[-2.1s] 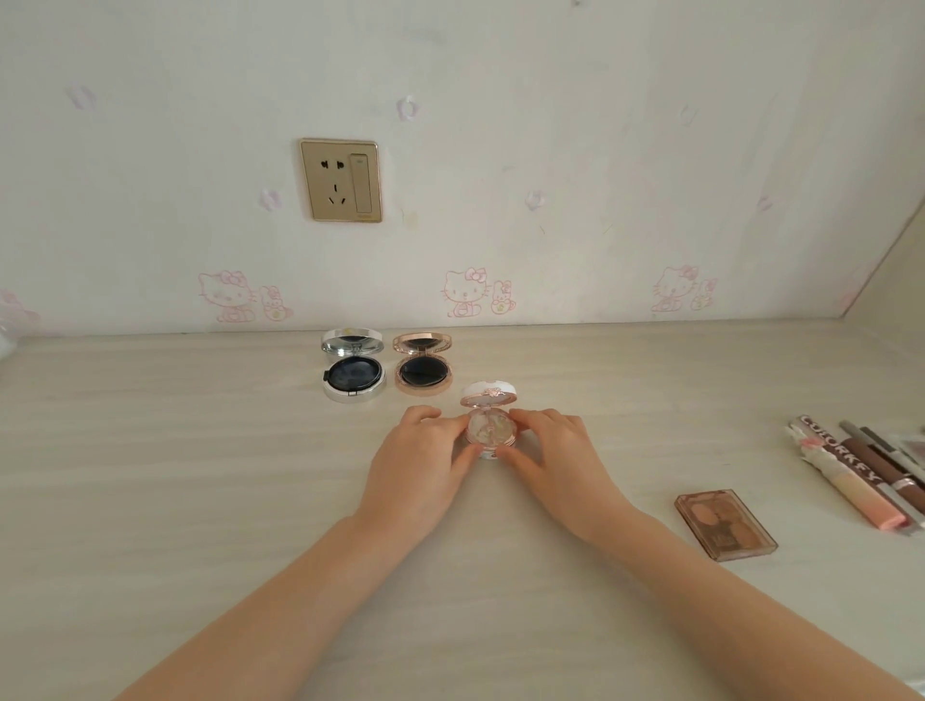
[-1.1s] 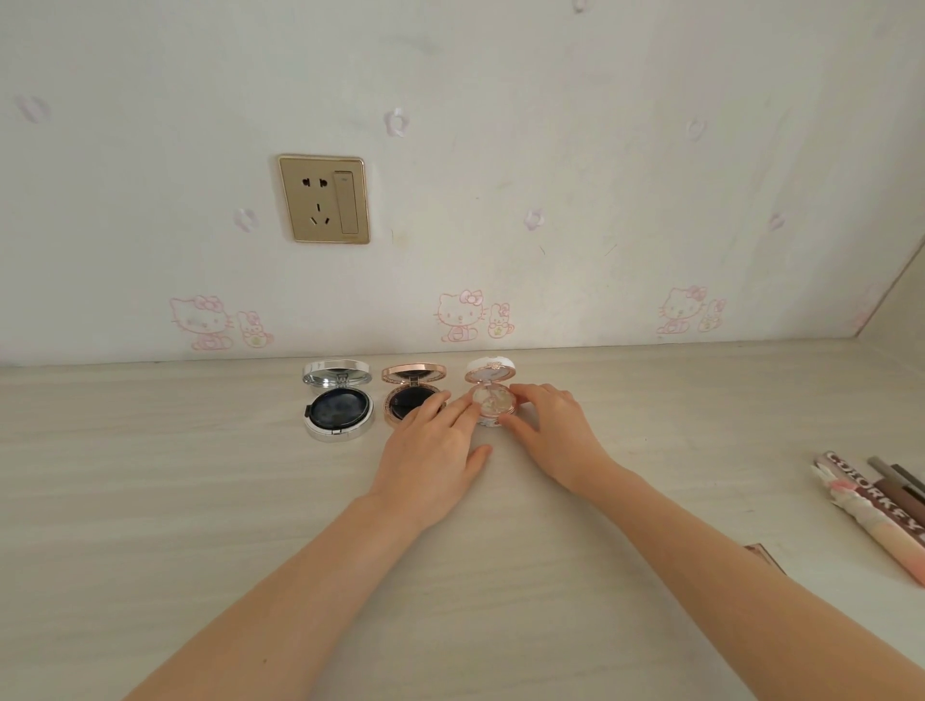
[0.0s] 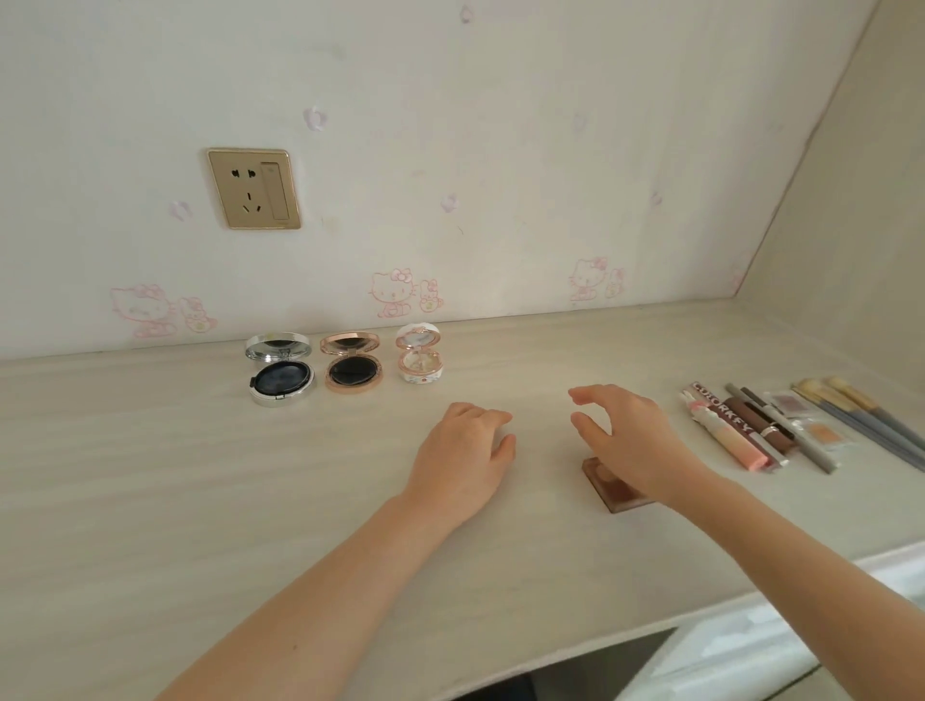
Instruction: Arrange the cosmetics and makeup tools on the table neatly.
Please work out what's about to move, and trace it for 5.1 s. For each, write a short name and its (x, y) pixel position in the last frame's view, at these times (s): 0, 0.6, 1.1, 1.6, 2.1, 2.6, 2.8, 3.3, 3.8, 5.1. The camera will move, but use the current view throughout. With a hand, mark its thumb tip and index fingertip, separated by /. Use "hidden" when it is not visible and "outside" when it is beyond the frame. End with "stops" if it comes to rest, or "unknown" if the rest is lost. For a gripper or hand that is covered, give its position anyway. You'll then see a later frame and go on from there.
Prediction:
brown four-shade eyeshadow palette: (617, 487) (628, 483) (629, 482) (593, 478) (472, 470) (383, 474) (369, 476) (365, 475) (344, 462) (379, 476)
left hand: (509, 430)/(508, 407) (623, 470)/(589, 432) (630, 487)/(615, 445) (575, 470)/(582, 442) (452, 462)/(453, 433) (366, 471)/(365, 451) (354, 472)/(352, 453) (349, 463)/(351, 452) (324, 437)/(372, 444) (355, 483)/(359, 462)
right hand: (575, 411)/(568, 388) (651, 469)/(643, 457) (645, 471)/(636, 456) (607, 469)/(607, 444) (497, 458)/(496, 437) (414, 460)/(411, 436) (401, 463)/(391, 421) (375, 506)/(370, 426) (353, 491)/(361, 419) (425, 421)/(392, 419)

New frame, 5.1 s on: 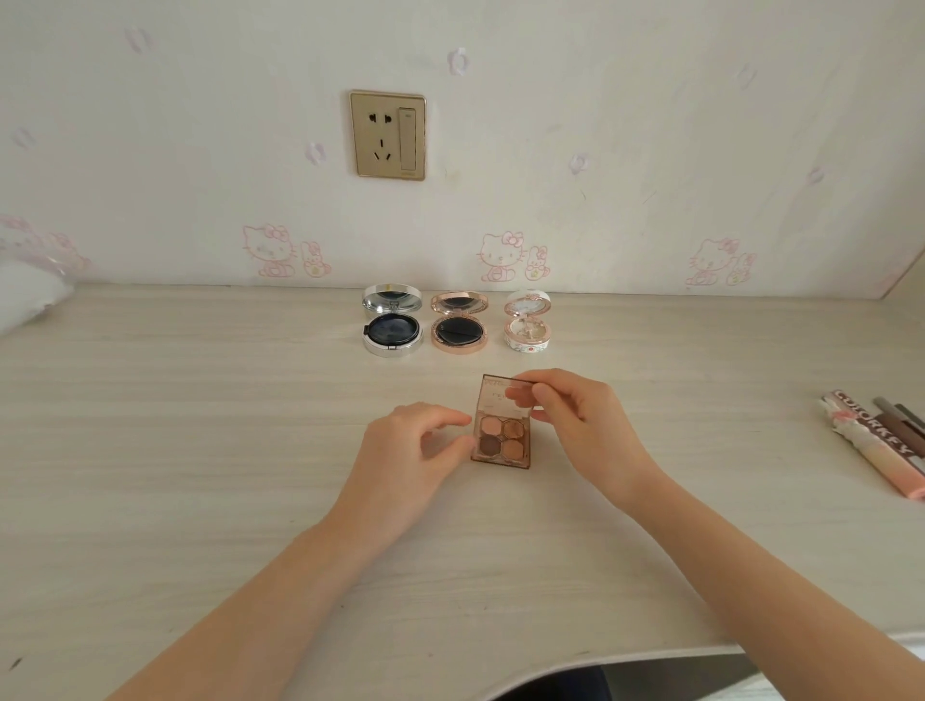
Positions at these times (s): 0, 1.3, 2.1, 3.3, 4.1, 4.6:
brown four-shade eyeshadow palette: (503, 437) (502, 442) (502, 444) (391, 388) (389, 382) (389, 377)
left hand: (473, 440)/(476, 419) (481, 459)/(486, 429) (481, 462)/(488, 432) (368, 407)/(375, 385) (363, 398)/(369, 380) (399, 410)/(410, 387)
right hand: (543, 389)/(511, 381) (527, 409)/(503, 405) (552, 418)/(535, 385) (418, 398)/(407, 386) (417, 398)/(417, 381) (474, 408)/(472, 378)

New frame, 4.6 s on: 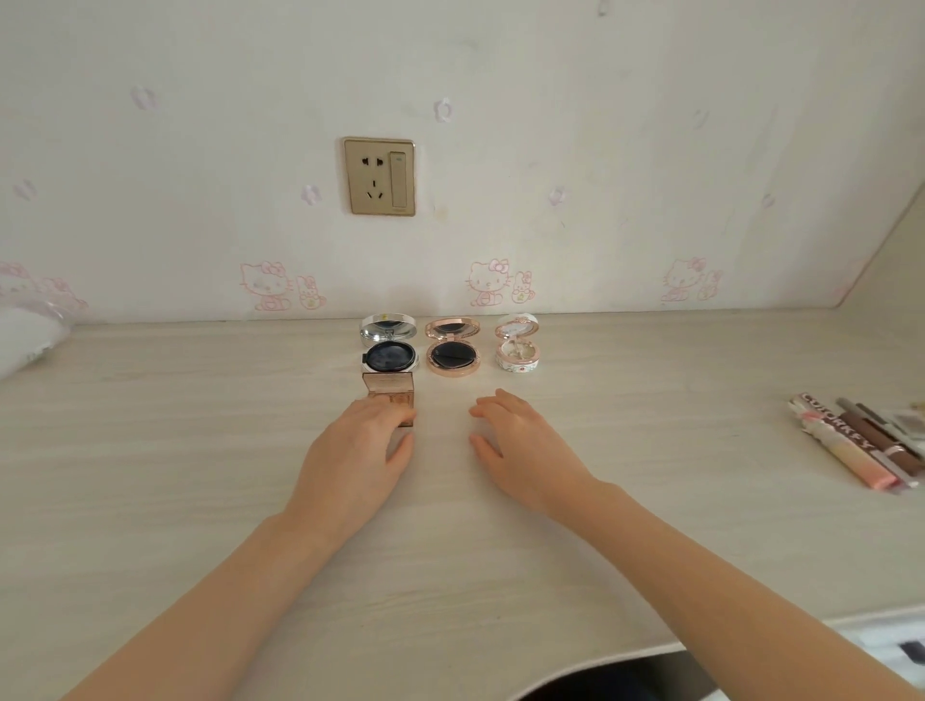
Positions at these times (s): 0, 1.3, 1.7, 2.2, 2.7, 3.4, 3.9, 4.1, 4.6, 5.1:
pink eyeshadow in clear square case: hidden outside outside outside outside (854, 392) (671, 415) (616, 424) (571, 427) (570, 427)
left hand: (404, 434)/(414, 411) (846, 410)/(848, 400) (906, 400)/(886, 387) outside/(895, 410) outside (827, 389)/(813, 385) (657, 409)/(645, 409) (604, 418)/(595, 418) (555, 416)/(570, 415) (554, 415)/(576, 423)
right hand: (475, 428)/(471, 400) outside outside outside outside (870, 402)/(864, 385) (670, 438)/(676, 376) (612, 447)/(619, 395) (569, 447)/(571, 396) (551, 451)/(557, 395)

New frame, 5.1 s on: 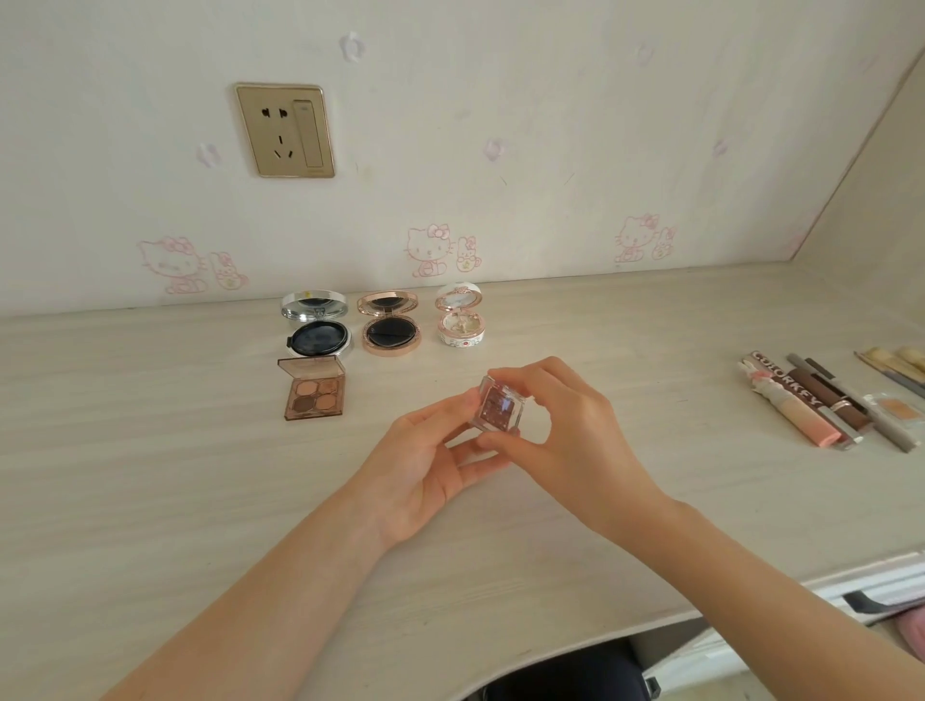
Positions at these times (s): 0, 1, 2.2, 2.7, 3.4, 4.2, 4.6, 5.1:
pink eyeshadow in clear square case: (499, 408) (505, 417) (536, 410) (505, 406) (401, 392) stops
left hand: (482, 395)/(508, 402) (487, 408)/(495, 399) (527, 423)/(527, 415) (491, 423)/(494, 413) (380, 398)/(377, 411) (396, 405)/(394, 410) (525, 420)/(526, 416) (755, 394)/(761, 380)
right hand: (481, 435)/(487, 372) (527, 381)/(507, 371) (553, 382)/(538, 368) (522, 377)/(508, 374) (415, 361)/(403, 360) (456, 367)/(440, 352) (594, 398)/(579, 367) (843, 429)/(829, 409)

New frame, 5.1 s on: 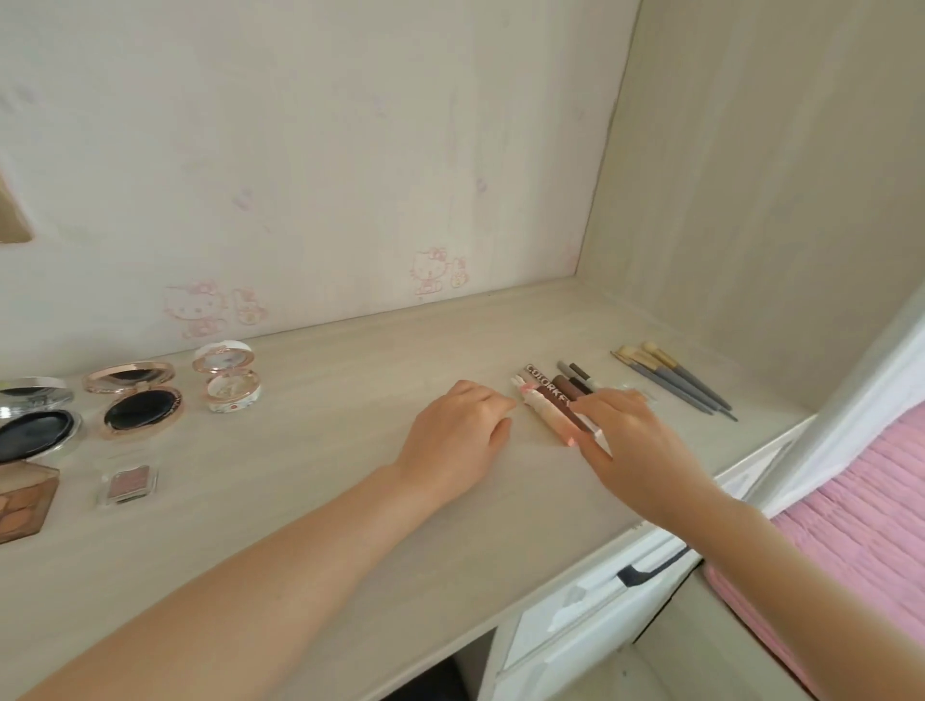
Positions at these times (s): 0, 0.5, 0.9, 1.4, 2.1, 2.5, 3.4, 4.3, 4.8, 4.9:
orange eyeshadow in clear square case: (632, 397) (632, 397) (640, 395) (653, 387) (582, 381) (474, 405) (285, 457) (244, 473) (262, 478) (262, 481)
left hand: (506, 411)/(517, 396) (617, 376)/(614, 363) (636, 388)/(612, 393) (654, 390)/(644, 380) (570, 381)/(572, 364) (463, 396)/(457, 390) (261, 445)/(295, 444) (221, 462)/(252, 458) (226, 477)/(241, 464) (226, 486)/(231, 468)
right hand: (579, 429)/(571, 412) (653, 394)/(660, 385) (639, 393)/(649, 411) (662, 388)/(666, 387) (602, 387)/(598, 384) (491, 410)/(493, 372) (274, 484)/(287, 431) (265, 462)/(254, 442) (290, 430)/(268, 428) (284, 432)/(268, 433)

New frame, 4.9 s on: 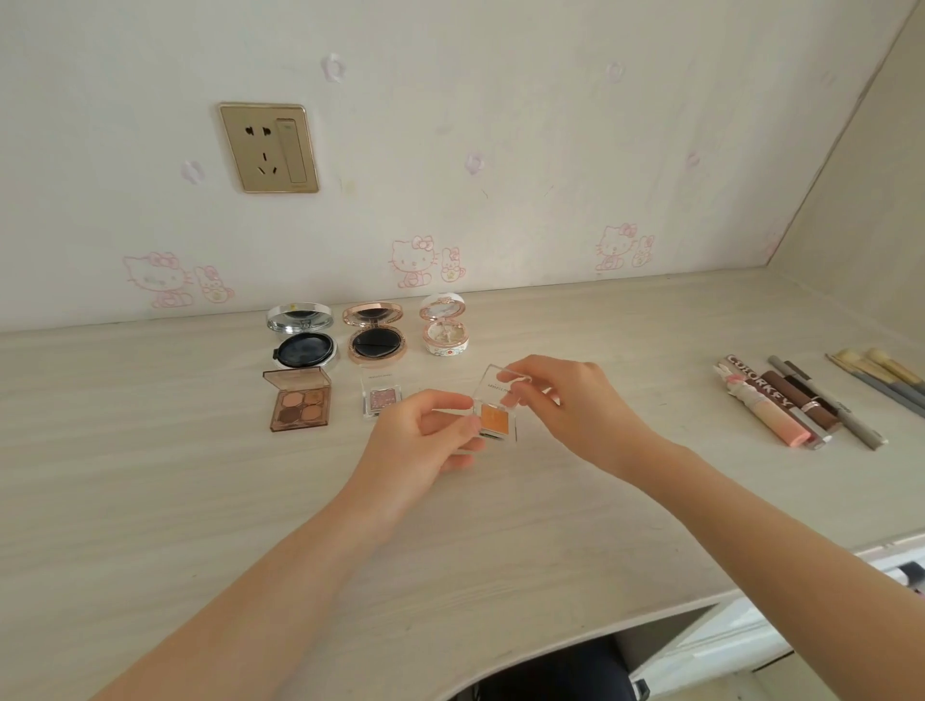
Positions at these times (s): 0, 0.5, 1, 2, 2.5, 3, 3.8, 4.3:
orange eyeshadow in clear square case: (494, 419) (477, 432) (471, 411) (462, 395) (458, 395) stops
left hand: (477, 417)/(475, 403) (465, 444)/(466, 437) (458, 430)/(462, 421) (446, 415)/(447, 407) (507, 425)/(515, 422) (656, 417)/(663, 405) (740, 357)/(735, 343) (778, 372)/(760, 391)
right hand: (517, 380)/(499, 379) (480, 397)/(470, 396) (477, 380)/(464, 383) (473, 363)/(463, 351) (576, 394)/(562, 379) (765, 433)/(747, 415) (828, 398)/(816, 394) (825, 402)/(822, 404)

